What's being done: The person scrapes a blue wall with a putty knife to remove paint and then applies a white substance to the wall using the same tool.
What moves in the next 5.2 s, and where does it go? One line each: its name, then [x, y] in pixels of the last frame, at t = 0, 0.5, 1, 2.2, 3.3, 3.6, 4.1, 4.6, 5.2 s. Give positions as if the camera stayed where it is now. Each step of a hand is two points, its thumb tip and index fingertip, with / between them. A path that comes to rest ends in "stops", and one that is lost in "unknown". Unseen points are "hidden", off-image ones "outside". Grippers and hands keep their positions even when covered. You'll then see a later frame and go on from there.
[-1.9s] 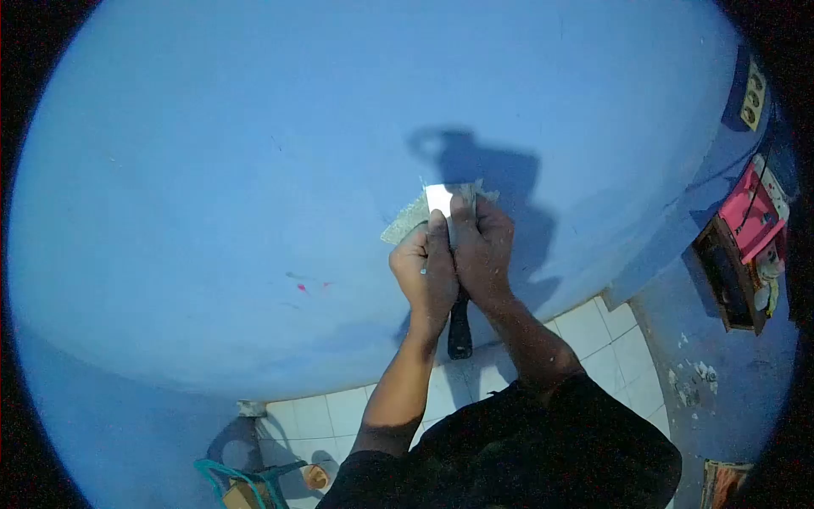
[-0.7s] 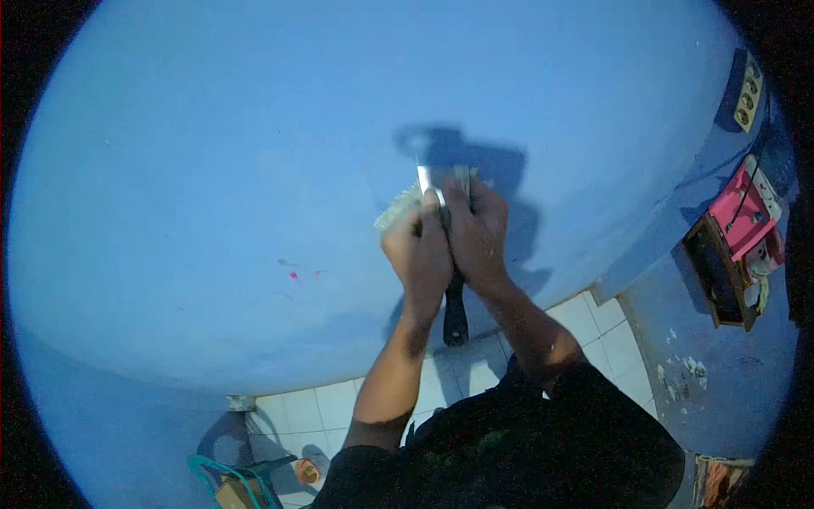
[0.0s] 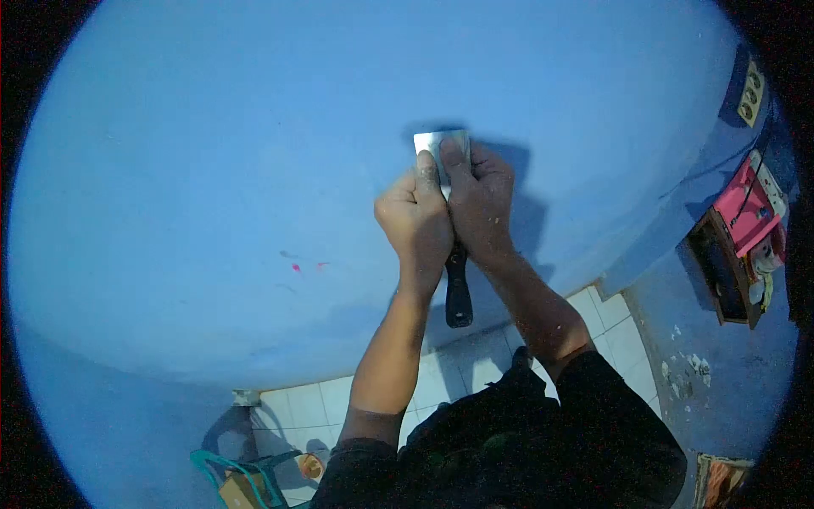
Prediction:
putty knife with black handle: [452, 223] [450, 255] [453, 250] [446, 268] [446, 253] [446, 255] [443, 234] [445, 229] [439, 240]
left hand: [427, 171]/[437, 209] [426, 196]/[437, 226] [427, 194]/[437, 226] [436, 237]/[440, 251] [430, 210]/[439, 235] [427, 205]/[437, 232] [419, 183]/[431, 209] [423, 177]/[432, 201] [416, 187]/[432, 215]
right hand: [451, 158]/[445, 182] [451, 182]/[445, 200] [451, 181]/[441, 197] [446, 206]/[442, 218] [445, 181]/[438, 198] [446, 182]/[438, 200] [440, 157]/[434, 173] [437, 149]/[431, 166] [434, 165]/[424, 176]

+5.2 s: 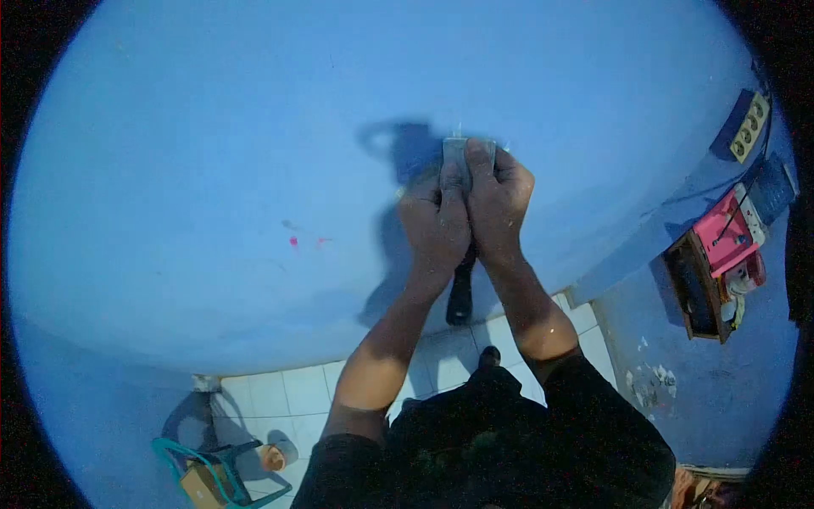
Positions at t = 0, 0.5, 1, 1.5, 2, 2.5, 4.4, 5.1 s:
putty knife with black handle: [467, 223] [459, 239] [455, 249] [456, 241] [458, 239] [468, 224] [390, 471] [461, 428]
left hand: [452, 166]/[458, 198] [444, 187]/[448, 213] [443, 186]/[448, 219] [441, 171]/[444, 205] [440, 163]/[444, 198] [455, 151]/[445, 172] [379, 460]/[382, 464] [453, 423]/[464, 428]
right hand: [475, 147]/[459, 157] [472, 166]/[461, 182] [464, 173]/[457, 191] [466, 160]/[459, 179] [467, 157]/[456, 175] [480, 137]/[463, 155] [509, 410]/[512, 408] [469, 454]/[460, 448]

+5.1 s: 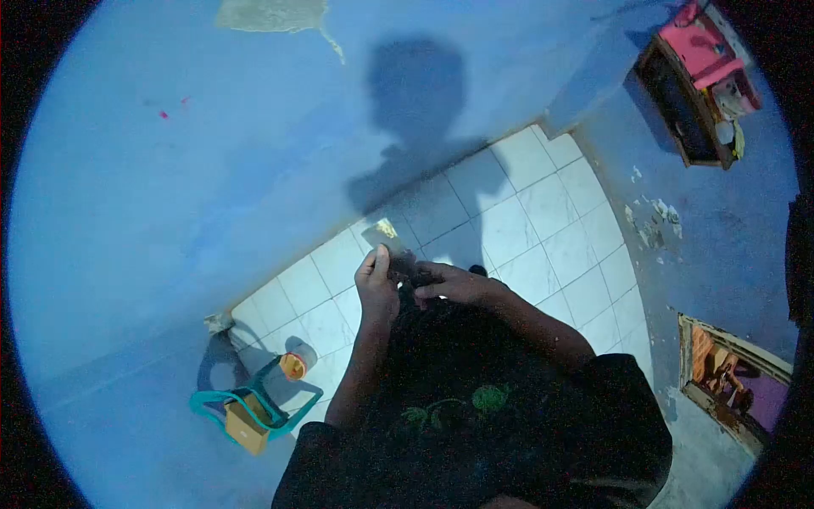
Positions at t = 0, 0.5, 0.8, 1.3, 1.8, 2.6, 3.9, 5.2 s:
putty knife with black handle: [398, 255] [523, 271] [501, 277] [514, 226] [539, 191] [324, 28] [280, 14] [277, 40]
left hand: [381, 247]/[399, 253] [352, 325]/[353, 323] [321, 324]/[332, 323] [362, 291]/[368, 287] [396, 365]/[403, 359] [276, 21]/[293, 14] [252, 3]/[272, 9] [248, 16]/[269, 19]
right hand: [417, 288]/[411, 284] [507, 286]/[510, 289] [497, 292]/[500, 298] [514, 240]/[520, 244] [539, 202]/[541, 206] [347, 35]/[351, 59] outside outside/[270, 3]

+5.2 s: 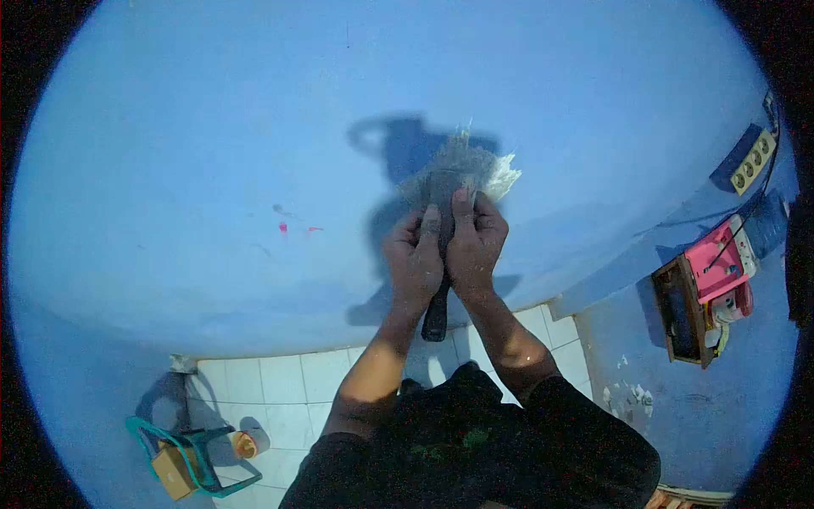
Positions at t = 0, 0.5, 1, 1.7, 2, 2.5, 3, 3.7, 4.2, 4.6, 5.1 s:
left hand: [431, 201]/[441, 212] [431, 197]/[439, 195] [428, 204]/[439, 213] [425, 199]/[436, 210] [429, 199]/[435, 211] [429, 187]/[437, 192] [429, 190]/[436, 192] [423, 184]/[431, 189] [424, 189]/[433, 196] [419, 190]/[428, 206] [415, 183]/[422, 201]
right hand: [463, 184]/[450, 195] [460, 182]/[447, 188] [455, 185]/[442, 189] [459, 183]/[440, 187] [458, 185]/[443, 187] [462, 179]/[447, 187] [455, 180]/[445, 194] [460, 166]/[452, 186] [455, 175]/[444, 194] stops

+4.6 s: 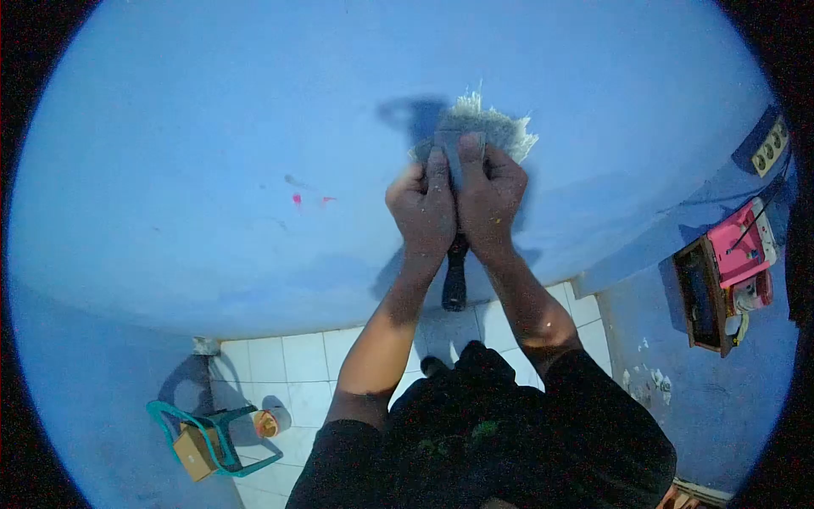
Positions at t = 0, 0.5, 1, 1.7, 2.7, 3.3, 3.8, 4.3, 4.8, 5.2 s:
putty knife with black handle: [457, 214] [455, 212] [456, 220] [460, 214] [470, 400] [541, 386] [472, 388] [475, 273] [454, 242] [463, 232]
left hand: [434, 155]/[444, 172] [430, 147]/[437, 166] [433, 156]/[440, 176] [430, 138]/[440, 172] [444, 395]/[441, 395] [365, 486]/[365, 483] [345, 413]/[343, 409] [480, 266]/[467, 267] [468, 234]/[453, 252] [471, 221]/[458, 238]
right hand: [468, 140]/[463, 168] [467, 136]/[458, 161] [468, 145]/[459, 164] [462, 131]/[458, 158] [482, 421]/[482, 420] [530, 389]/[530, 392] [470, 388]/[467, 392] [470, 279]/[464, 273] [484, 211]/[468, 216] [493, 198]/[477, 203]

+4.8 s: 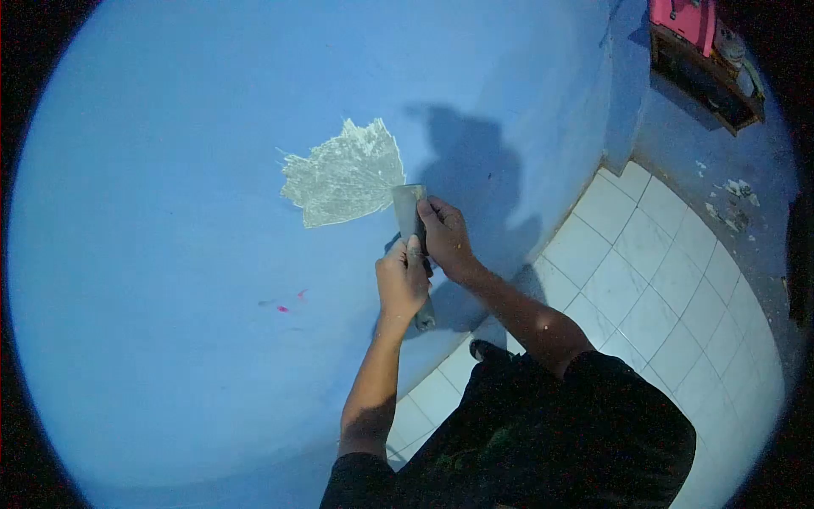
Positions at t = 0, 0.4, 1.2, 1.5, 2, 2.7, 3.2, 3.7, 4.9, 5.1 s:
putty knife with black handle: [416, 248] [417, 234] [416, 237] [414, 242] [415, 235] [417, 241] [415, 238] [419, 243] [426, 231] [426, 223]
left hand: [415, 236]/[421, 256] [413, 222]/[418, 242] [414, 222]/[415, 237] [412, 225]/[413, 240] [419, 214]/[416, 228] [414, 219]/[415, 237] [413, 217]/[414, 235] [417, 219]/[416, 238] [422, 215]/[425, 232] [422, 205]/[429, 228]
right hand: [420, 202]/[416, 216] [419, 186]/[412, 200] [422, 183]/[411, 196] [421, 184]/[409, 196] [425, 176]/[412, 184] [423, 181]/[412, 192] [422, 175]/[412, 188] [420, 174]/[409, 189] [417, 168]/[417, 191] [416, 164]/[419, 188]

